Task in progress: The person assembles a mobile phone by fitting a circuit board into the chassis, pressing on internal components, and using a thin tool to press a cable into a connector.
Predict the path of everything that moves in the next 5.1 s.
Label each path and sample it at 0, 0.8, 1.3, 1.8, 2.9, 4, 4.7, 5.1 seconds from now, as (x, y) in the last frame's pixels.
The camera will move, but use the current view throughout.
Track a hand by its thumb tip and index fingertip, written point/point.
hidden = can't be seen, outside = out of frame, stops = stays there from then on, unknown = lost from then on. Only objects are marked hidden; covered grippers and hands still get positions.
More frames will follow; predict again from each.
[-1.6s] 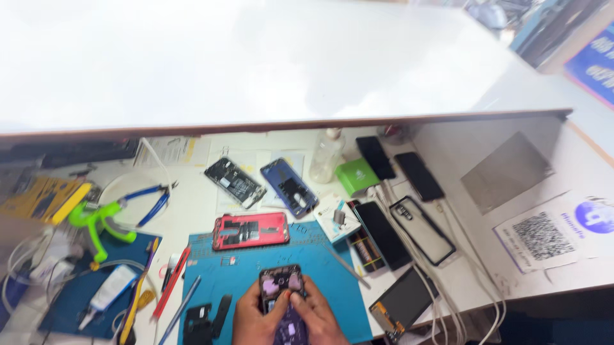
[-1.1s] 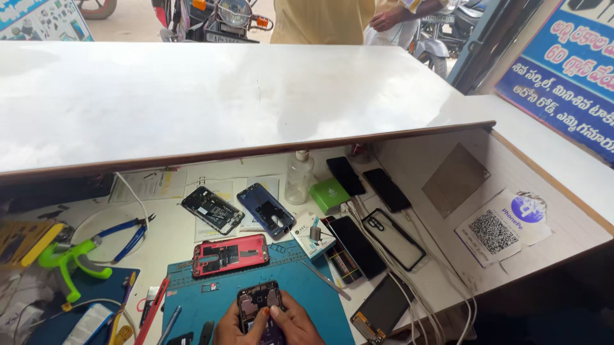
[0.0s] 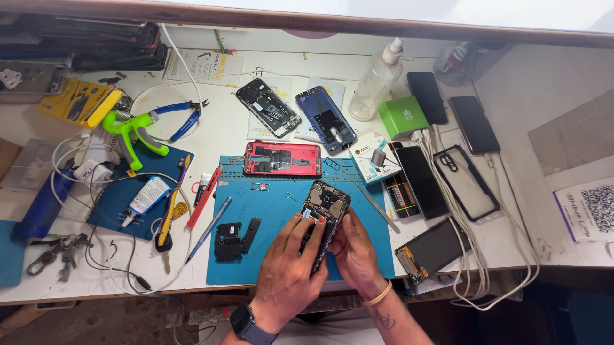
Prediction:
left hand: (322, 258)/(321, 220) (312, 259)/(325, 221) (313, 259)/(329, 222) (322, 262)/(320, 223) (312, 228)/(316, 219) (310, 256)/(319, 229) (311, 257)/(320, 233) (312, 259)/(323, 235)
right hand: (351, 214)/(329, 198) (346, 228)/(333, 193) (347, 230)/(332, 196) (352, 219)/(346, 181) (327, 220)/(330, 193) (330, 247)/(332, 196) (329, 252)/(333, 197) (328, 254)/(334, 199)

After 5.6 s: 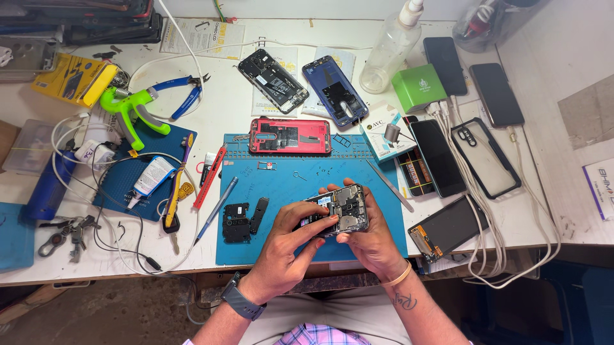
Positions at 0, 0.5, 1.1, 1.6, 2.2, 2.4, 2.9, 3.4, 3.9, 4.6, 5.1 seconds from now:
opened phone chassis with circuit board: (326, 213) (324, 209) (327, 212) (311, 212) (309, 218) (310, 226) (311, 230) (307, 225) (308, 220) (309, 221) (309, 226)
left hand: (321, 244)/(335, 221) (322, 243)/(333, 214) (307, 231)/(302, 201) (303, 212)/(308, 193) (304, 210)/(311, 190) (306, 211)/(315, 190) (295, 258)/(313, 227) (300, 252)/(312, 232) (301, 247)/(320, 226) (305, 246)/(320, 226) (300, 252)/(313, 216)
right hand: (336, 242)/(344, 180) (339, 233)/(342, 176) (364, 200)/(340, 185) (327, 215)/(329, 185) (332, 230)/(326, 183) (330, 242)/(323, 200) (330, 252)/(332, 202) (328, 245)/(334, 196) (342, 247)/(333, 238) stops

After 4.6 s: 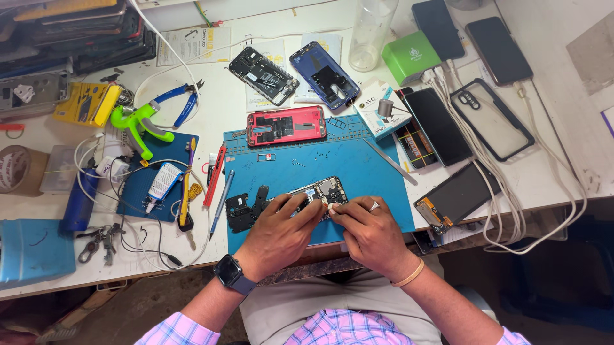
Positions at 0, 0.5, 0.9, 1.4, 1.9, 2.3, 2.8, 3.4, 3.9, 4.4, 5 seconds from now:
opened phone chassis with circuit board: (312, 201) (311, 205) (313, 204) (322, 205) (320, 199) stops
left hand: (310, 226)/(322, 204) (305, 232)/(312, 195) (324, 230)/(305, 193) (264, 206)/(260, 187) (308, 203)/(304, 199) (310, 196)/(307, 199) (306, 190)/(301, 190) (296, 198)/(298, 197) (306, 197)/(299, 199) (300, 188)/(294, 191) (299, 197)/(299, 197)
right hand: (347, 226)/(333, 212) (350, 225)/(337, 211) (342, 210)/(346, 184) (311, 217)/(339, 163) (319, 222)/(321, 175) (315, 221)/(324, 179) (315, 221)/(327, 182) (313, 222)/(328, 184) (313, 219)/(327, 185) (311, 221)/(327, 186) (313, 223)/(313, 203)

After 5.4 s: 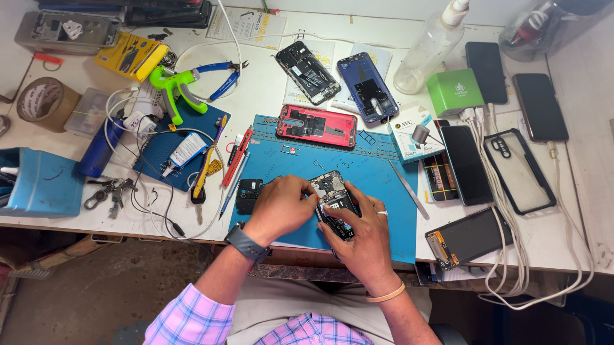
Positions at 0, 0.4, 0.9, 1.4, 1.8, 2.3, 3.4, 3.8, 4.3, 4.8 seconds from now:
left hand: (316, 196)/(312, 196) (319, 200)/(313, 200) (306, 189)/(307, 185) (310, 179)/(312, 182) (303, 175)/(307, 176) (311, 189)/(306, 191) (308, 181)/(306, 178) (312, 187)/(311, 182) (323, 175)/(320, 174) (318, 175)/(321, 172)
right hand: (321, 228)/(327, 212) (321, 227)/(333, 201) (327, 222)/(336, 199) (320, 227)/(338, 188) (319, 226)/(338, 190) (318, 231)/(336, 194) (317, 232)/(337, 195) (323, 230)/(341, 193) (323, 229)/(346, 193) (323, 227)/(346, 186)

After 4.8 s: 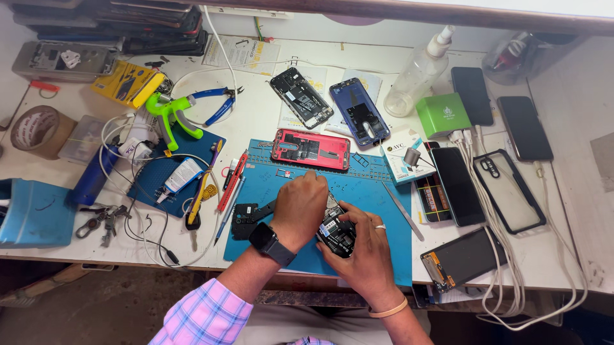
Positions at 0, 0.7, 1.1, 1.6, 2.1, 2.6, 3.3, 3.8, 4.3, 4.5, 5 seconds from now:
left hand: (315, 194)/(317, 192) (323, 193)/(321, 190) (328, 193)/(323, 184) (328, 202)/(326, 193) (330, 201)/(333, 192) (329, 202)/(334, 190) (331, 212)/(334, 187) stops
right hand: (321, 247)/(343, 206) (321, 248)/(344, 206) (320, 246)/(344, 211) (343, 234)/(342, 220) (343, 234)/(337, 216) (344, 235)/(336, 217) (342, 236)/(338, 218) (342, 236)/(339, 218) (340, 230)/(341, 216) stops

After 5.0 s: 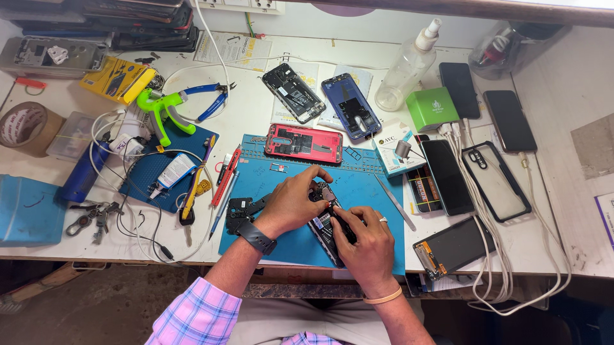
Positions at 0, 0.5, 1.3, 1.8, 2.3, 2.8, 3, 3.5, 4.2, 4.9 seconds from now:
right hand: (334, 222)/(337, 208) (332, 224)/(334, 211) (334, 223)/(337, 211) (336, 223)/(338, 212) (335, 222)/(339, 213) (335, 220)/(339, 211) (334, 221)/(338, 212) (335, 206)/(335, 185) (333, 205)/(337, 176) (334, 207)/(337, 174)

